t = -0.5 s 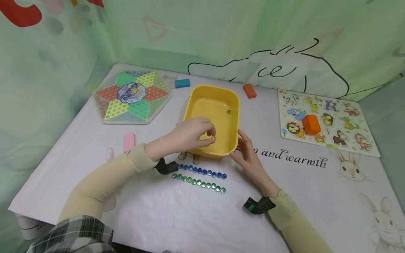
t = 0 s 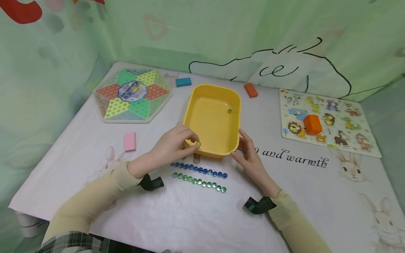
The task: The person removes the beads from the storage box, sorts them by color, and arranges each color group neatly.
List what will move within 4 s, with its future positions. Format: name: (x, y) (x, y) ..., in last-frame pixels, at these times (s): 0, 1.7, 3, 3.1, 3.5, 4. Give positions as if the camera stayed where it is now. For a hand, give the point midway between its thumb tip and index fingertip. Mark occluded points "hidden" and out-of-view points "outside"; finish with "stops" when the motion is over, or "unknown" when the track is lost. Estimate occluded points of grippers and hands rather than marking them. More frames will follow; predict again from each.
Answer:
green glass bead: (198, 144) (170, 173) stops
left hand: (207, 145) (180, 174) (230, 126) (231, 125) (234, 119) (237, 112)

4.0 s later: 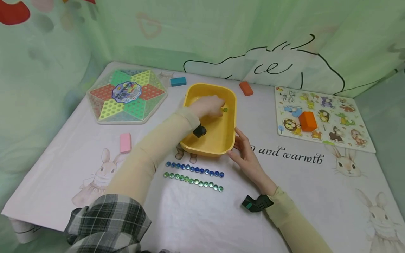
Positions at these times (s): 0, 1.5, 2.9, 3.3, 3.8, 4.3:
green glass bead: (225, 110) hidden (208, 137) (193, 145) (173, 162) (161, 170)
left hand: (233, 111) (233, 128) (217, 138) (203, 146) (183, 162) (171, 172)

